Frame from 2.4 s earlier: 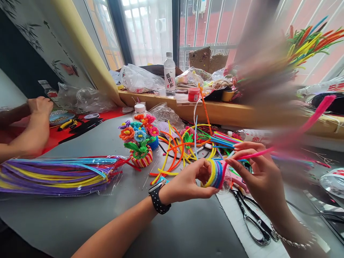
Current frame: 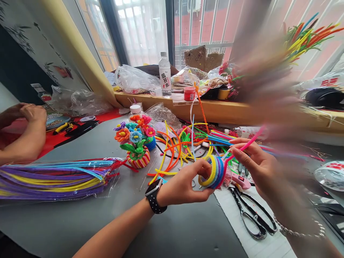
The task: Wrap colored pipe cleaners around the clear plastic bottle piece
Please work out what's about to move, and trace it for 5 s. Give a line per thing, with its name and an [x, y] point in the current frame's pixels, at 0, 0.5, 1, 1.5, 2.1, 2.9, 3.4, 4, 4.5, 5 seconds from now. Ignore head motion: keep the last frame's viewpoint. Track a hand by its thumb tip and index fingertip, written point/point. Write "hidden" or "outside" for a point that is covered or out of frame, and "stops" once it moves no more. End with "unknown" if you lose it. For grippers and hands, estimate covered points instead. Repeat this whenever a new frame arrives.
clear plastic bottle piece wrapped in colored pipe cleaners: [216, 173] [207, 160] [205, 162] [202, 162] [202, 162] [203, 158] [204, 158] [203, 157] stops
pink pipe cleaner: [247, 145] [229, 123] [222, 120] [213, 121] [216, 121] [212, 121] [211, 122] [214, 121] [218, 116] [213, 116]
left hand: [213, 193]/[212, 179] [210, 176]/[203, 163] [206, 162]/[207, 160] [203, 161]/[209, 161] [203, 161]/[209, 164] [204, 161]/[198, 166] [204, 162]/[196, 166] [204, 160]/[201, 166] stops
right hand: [234, 152]/[230, 153] [215, 178]/[212, 150] [209, 178]/[211, 151] [208, 175]/[209, 151] [208, 174]/[209, 151] [208, 172]/[212, 148] [208, 171]/[210, 148] stops

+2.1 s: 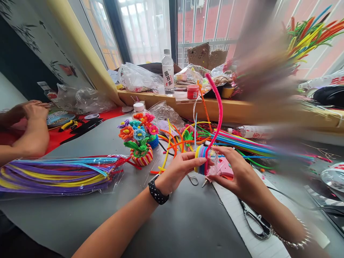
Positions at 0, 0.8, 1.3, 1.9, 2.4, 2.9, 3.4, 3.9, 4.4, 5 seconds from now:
clear plastic bottle piece wrapped in colored pipe cleaners: [205, 161] [207, 157] [207, 156] [206, 155] [207, 154] [205, 154] [205, 153] [201, 147] [197, 144] [202, 145]
pink pipe cleaner: [220, 119] [217, 119] [216, 120] [218, 119] [223, 114] [217, 115] [211, 116] [269, 185] [214, 120] [263, 205]
left hand: [207, 159]/[213, 162] [208, 160]/[201, 164] [207, 160]/[200, 164] [207, 159]/[204, 164] [209, 160]/[204, 164] [208, 159]/[203, 162] [207, 158]/[204, 159] [200, 163]/[194, 165] [199, 153]/[196, 154] [201, 163]/[197, 163]
right hand: [211, 173]/[213, 149] [211, 171]/[215, 147] [212, 170]/[214, 147] [211, 170]/[215, 146] [210, 171]/[214, 145] [211, 169]/[214, 144] [211, 170]/[215, 145] [228, 168]/[231, 150] [259, 204]/[261, 203] [226, 178]/[228, 171]

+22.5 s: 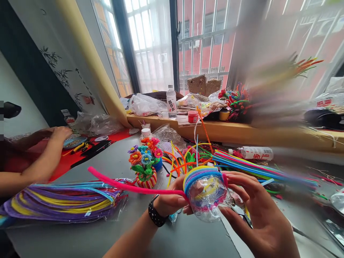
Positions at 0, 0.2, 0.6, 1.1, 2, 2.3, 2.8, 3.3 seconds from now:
left hand: [185, 205]/[202, 180] [185, 205]/[204, 181] [184, 204]/[203, 189] [184, 204]/[203, 184] [187, 202]/[202, 191] [186, 201]/[203, 187] stops

